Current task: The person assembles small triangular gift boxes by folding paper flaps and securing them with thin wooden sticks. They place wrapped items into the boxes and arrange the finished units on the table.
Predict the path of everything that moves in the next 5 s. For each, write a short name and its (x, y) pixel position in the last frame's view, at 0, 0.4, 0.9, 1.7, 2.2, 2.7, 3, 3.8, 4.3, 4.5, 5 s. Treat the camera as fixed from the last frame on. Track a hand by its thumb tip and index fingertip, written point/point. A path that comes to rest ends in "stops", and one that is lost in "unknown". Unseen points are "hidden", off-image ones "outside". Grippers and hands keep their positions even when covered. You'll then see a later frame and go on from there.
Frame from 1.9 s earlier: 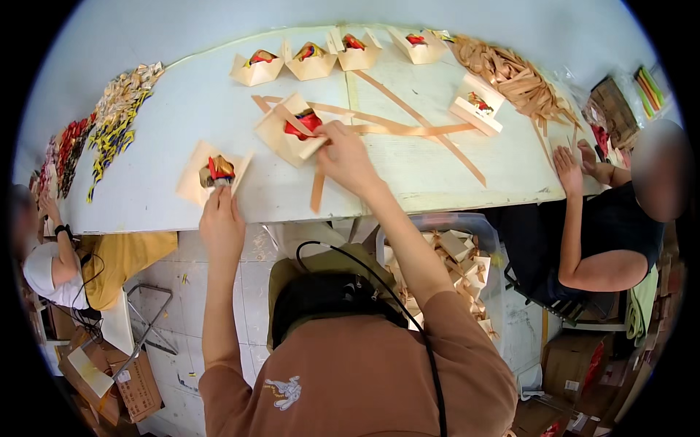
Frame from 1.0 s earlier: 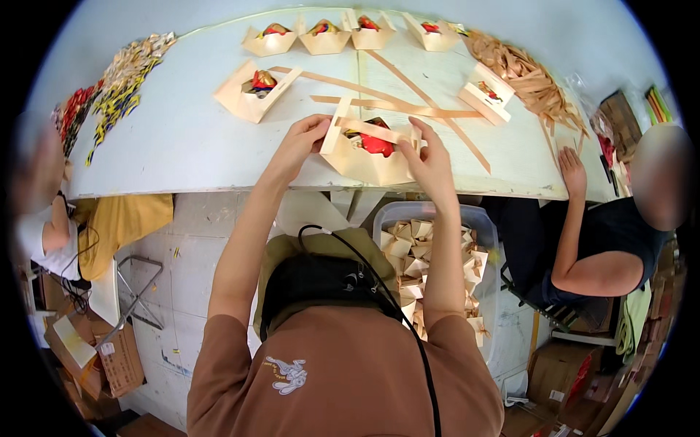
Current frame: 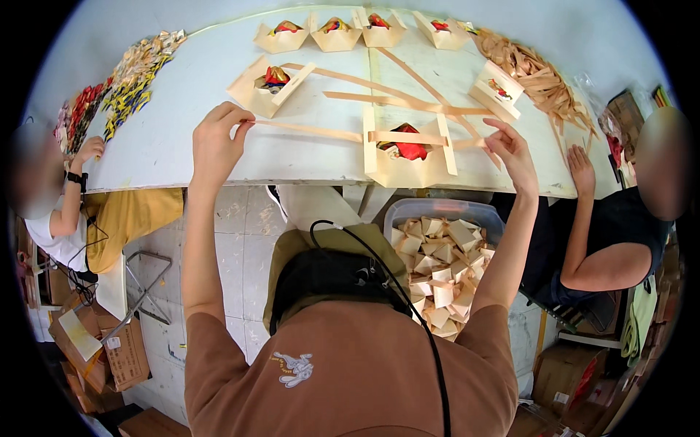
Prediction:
cream gift box with wrapped sweets: (408, 150) (409, 152) (386, 150) (402, 153) (351, 148) (358, 158) (388, 160) (364, 158) (369, 164) (368, 164) (376, 169)
tan satin ribbon: (402, 137) (405, 133) (387, 135) (401, 137) (352, 131) (361, 133) (382, 141) (379, 99) (369, 109) (382, 112) (399, 130)
left hand: (248, 122)/(247, 118) (331, 125)/(345, 109) (454, 156)/(452, 124) (303, 88)/(311, 103) (277, 74)/(263, 97) (374, 100)/(369, 90) (397, 105)/(390, 98) (378, 85)/(375, 87) (378, 86)/(380, 89) (387, 119)/(372, 113) (394, 124)/(385, 120)
right hand: (487, 140)/(483, 121) (479, 137)/(474, 123) (508, 140)/(512, 124) (508, 113)/(504, 108) (464, 117)/(460, 112) (417, 90)/(414, 81) (390, 89)/(389, 79) (385, 119)/(388, 87) (388, 116)/(387, 107) (414, 105)/(396, 106) (397, 95)/(383, 100)

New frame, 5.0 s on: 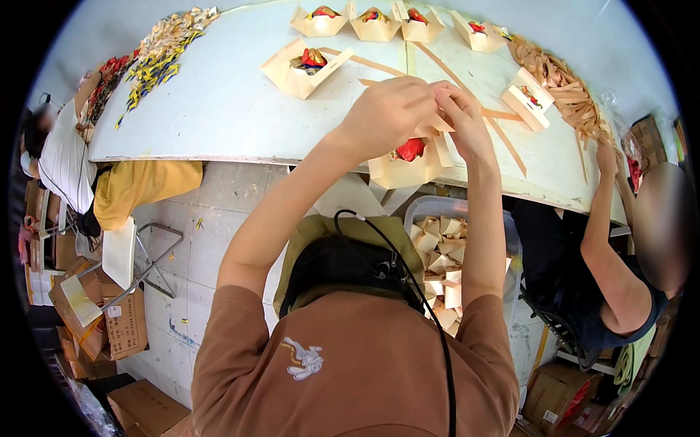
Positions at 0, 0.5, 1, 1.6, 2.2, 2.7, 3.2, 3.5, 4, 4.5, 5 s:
cream gift box with wrapped sweets: (409, 160) (408, 147) (413, 147) (413, 131) (415, 132) (413, 135) (407, 144) (404, 141) (400, 142) stops
tan satin ribbon: (435, 123) (414, 129) (414, 129) (402, 129) (414, 136) (411, 138) (412, 135) (407, 133) (406, 139) (405, 136) (404, 127)
left hand: (431, 117)/(423, 112) (392, 137)/(379, 122) (405, 147)/(401, 146) (399, 143)/(400, 129) (410, 148)/(400, 124) (406, 151)/(407, 149) (380, 141)/(376, 144) (399, 142)/(392, 138) (402, 146)/(399, 150) (389, 155)/(385, 159) (390, 138)/(389, 144)
right hand: (435, 89)/(420, 93) (423, 159)/(451, 126) (395, 165)/(431, 131) (402, 162)/(410, 133) (418, 156)/(433, 124) (411, 153)/(413, 129) (434, 152)/(438, 129) (421, 145)/(422, 133) (414, 138)/(416, 139) (419, 128)/(419, 130) (412, 112)/(416, 118)

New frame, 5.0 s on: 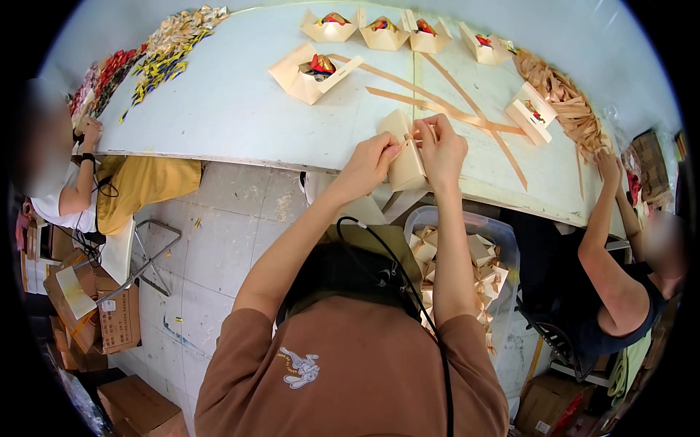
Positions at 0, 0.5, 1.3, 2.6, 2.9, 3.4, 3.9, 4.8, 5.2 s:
cream gift box with wrapped sweets: (402, 151) (403, 150) (396, 163) (402, 170) (456, 224) hidden hidden hidden hidden
cream gift box with wrapped sweets: (313, 73) (313, 73) (313, 73) (313, 73) (313, 73) (310, 69) (321, 108) (330, 125) (331, 126)
tan satin ribbon: (410, 137) (406, 137) (409, 127) (406, 152) (465, 229) hidden hidden hidden hidden
tan satin ribbon: (448, 111) (448, 111) (448, 111) (448, 111) (448, 111) (448, 111) (452, 138) (441, 149) (440, 151)
left hand: (396, 146)/(394, 153) (380, 147)/(380, 149) (401, 137)/(393, 129) (407, 151)/(386, 141) (443, 226)/(436, 211) (337, 92)/(336, 85) (360, 135)/(359, 120) (358, 149)/(358, 142) (357, 149)/(359, 143)
right hand: (419, 122)/(422, 127) (433, 131)/(436, 128) (424, 104)/(433, 107) (416, 154)/(422, 155) (495, 235)/(497, 242) (388, 100)/(388, 88) (399, 114)/(398, 113) (370, 145)/(369, 151) (376, 148)/(369, 161)

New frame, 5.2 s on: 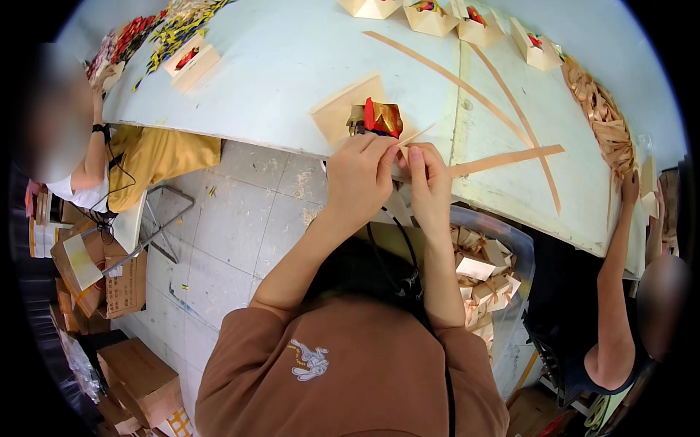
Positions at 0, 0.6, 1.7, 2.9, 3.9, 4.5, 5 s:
cream gift box with wrapped sweets: (364, 120) (363, 122) (376, 137) (367, 127) (367, 135) (375, 138) (372, 138)
tan satin ribbon: (481, 164) (484, 168) (404, 114) (466, 124) (467, 114) (469, 117) (449, 126)
left hand: (391, 149)/(394, 143) (402, 153)/(398, 152) (294, 94)/(301, 97) (383, 166)/(380, 143) (357, 145)/(352, 120) (376, 165)/(376, 142) (338, 161)/(336, 144)
right hand: (412, 149)/(402, 161) (416, 152)/(405, 162) (483, 110)/(495, 110) (382, 123)/(383, 121) (396, 111)/(390, 115) (416, 99)/(402, 110) (364, 113)/(360, 120)

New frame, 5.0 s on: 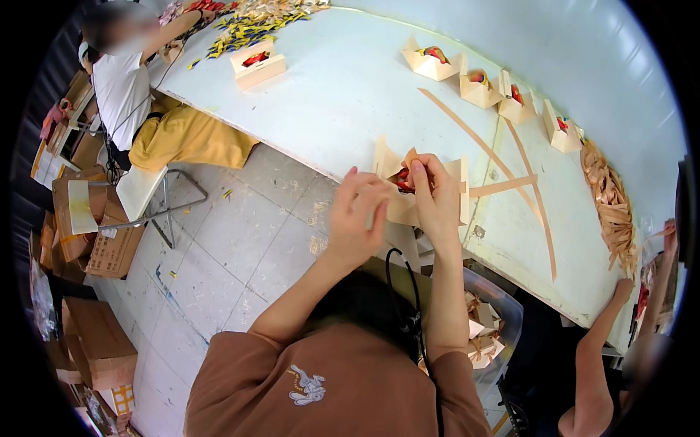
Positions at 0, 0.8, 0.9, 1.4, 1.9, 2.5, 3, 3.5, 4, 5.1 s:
cream gift box with wrapped sweets: (416, 186) (420, 190) (419, 192) (421, 196) (420, 195) (427, 193) (428, 201) (427, 198) (433, 202) (441, 201)
tan satin ribbon: (481, 190) (475, 192) (474, 195) (472, 199) (419, 178) (432, 178) (433, 184) (431, 181) (435, 193) (454, 186)
left hand: (382, 198)/(386, 183) (380, 180)/(381, 152) (382, 181)/(381, 154) (377, 174)/(382, 160) (342, 154)/(350, 144) (370, 158)/(360, 163) (367, 105)/(359, 122) (376, 180)/(378, 177) (391, 180)/(388, 182) (507, 97)/(483, 91)
right hand: (415, 163)/(408, 168) (391, 174)/(393, 177) (389, 175)/(391, 178) (384, 172)/(392, 178) (458, 172)/(476, 168) (489, 198)/(489, 215) (538, 188)/(533, 198) (478, 220)/(484, 205) (486, 202)/(476, 206) (490, 149)/(499, 124)

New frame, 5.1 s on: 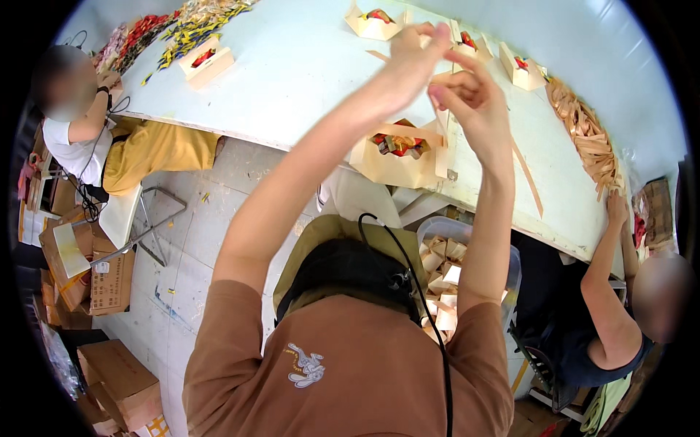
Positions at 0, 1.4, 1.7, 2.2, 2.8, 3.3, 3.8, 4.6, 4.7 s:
tan satin ribbon: (410, 131) (431, 133) (415, 122) (417, 142) (404, 138) (394, 140) (399, 142) (398, 138) (399, 136)
left hand: (443, 32)/(423, 36) (428, 111)/(434, 102) (364, 101)/(357, 99) (404, 148)/(385, 138) (392, 149)/(384, 142) (394, 149)/(385, 140) (398, 156)/(390, 143) (398, 159)/(397, 142) (400, 149)/(397, 143)
right hand: (439, 87)/(443, 62) (438, 91)/(426, 100) (473, 118)/(475, 112) (431, 156)/(444, 135) (389, 187)/(420, 128) (394, 179)/(403, 132) (408, 149)/(412, 121) (376, 181)/(408, 128) (389, 177)/(409, 127)

